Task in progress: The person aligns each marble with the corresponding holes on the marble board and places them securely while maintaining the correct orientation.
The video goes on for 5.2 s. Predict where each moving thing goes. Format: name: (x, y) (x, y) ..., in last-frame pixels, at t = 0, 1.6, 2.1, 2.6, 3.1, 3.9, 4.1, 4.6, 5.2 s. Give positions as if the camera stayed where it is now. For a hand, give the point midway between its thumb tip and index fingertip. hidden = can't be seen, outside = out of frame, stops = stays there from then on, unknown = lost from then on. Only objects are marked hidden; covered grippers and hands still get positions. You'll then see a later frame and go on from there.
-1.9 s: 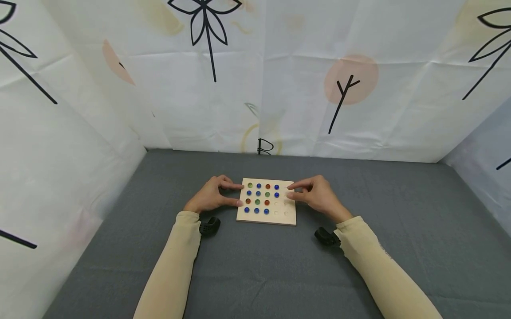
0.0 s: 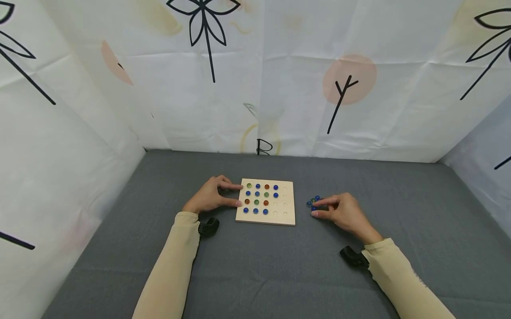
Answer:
dark blue marble: (314, 208) (312, 204) (307, 206) (293, 200) (281, 200) (276, 202) stops
right hand: (313, 211) (312, 207) (306, 208) (293, 204) (280, 202) (274, 203) stops

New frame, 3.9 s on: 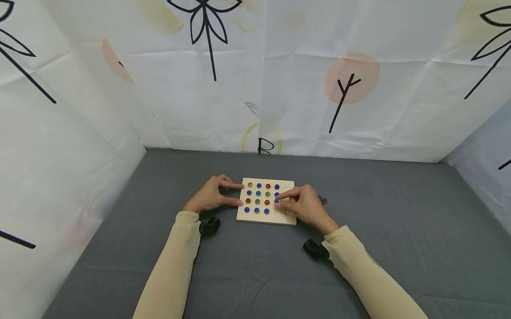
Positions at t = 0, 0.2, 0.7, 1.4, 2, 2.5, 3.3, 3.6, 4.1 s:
right hand: (275, 203) (276, 202) (276, 202) (275, 202) (292, 196) (307, 198) (309, 204) (309, 206) (310, 210)

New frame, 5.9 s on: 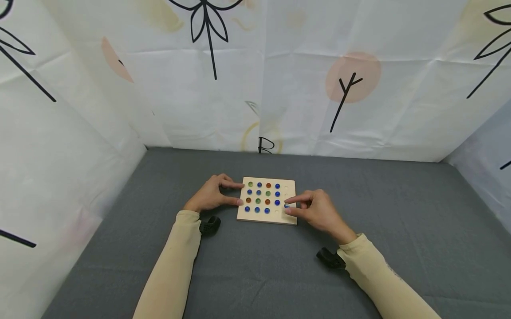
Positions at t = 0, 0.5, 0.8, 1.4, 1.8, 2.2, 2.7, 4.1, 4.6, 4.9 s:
light blue marble: (287, 206) (279, 208) stops
right hand: (284, 209) (278, 210) (276, 212) (275, 213) (275, 214) (275, 214) (275, 214) (288, 202) (303, 196) (313, 197)

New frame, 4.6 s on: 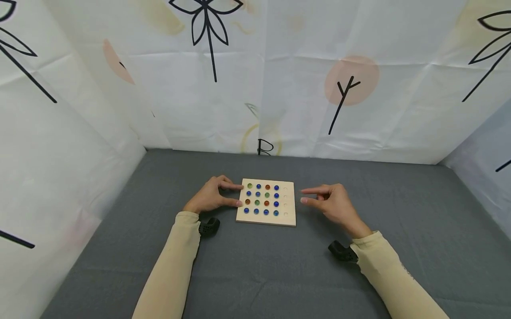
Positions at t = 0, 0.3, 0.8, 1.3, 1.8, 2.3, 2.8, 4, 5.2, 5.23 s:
blue glass marble: hidden hidden hidden (319, 205) (318, 208) (317, 204) (310, 198) (287, 184) stops
right hand: (302, 198) (312, 199) (319, 204) (319, 207) (318, 210) (317, 206) (310, 201) (285, 186) stops

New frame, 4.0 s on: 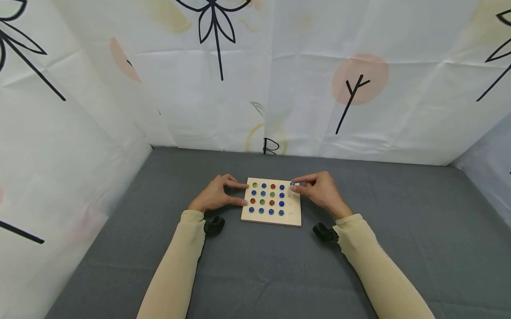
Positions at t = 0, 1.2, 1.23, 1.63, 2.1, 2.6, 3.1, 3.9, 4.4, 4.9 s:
right hand: (290, 185) (290, 188) (290, 188) (290, 188) (291, 188) (299, 187) (314, 191) (330, 202) stops

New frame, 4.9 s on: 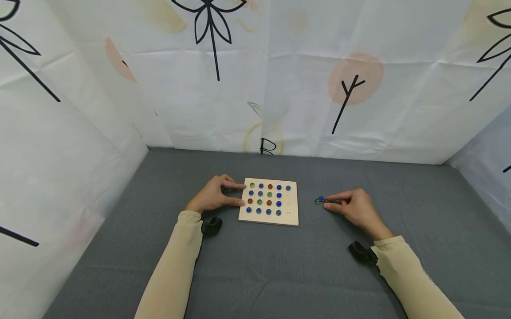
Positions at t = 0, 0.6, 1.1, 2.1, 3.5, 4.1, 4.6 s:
amber marble: (326, 201) (328, 197) (323, 195) (295, 189) (289, 193) stops
right hand: (326, 203) (327, 199) (322, 197) (293, 192) (288, 196) stops

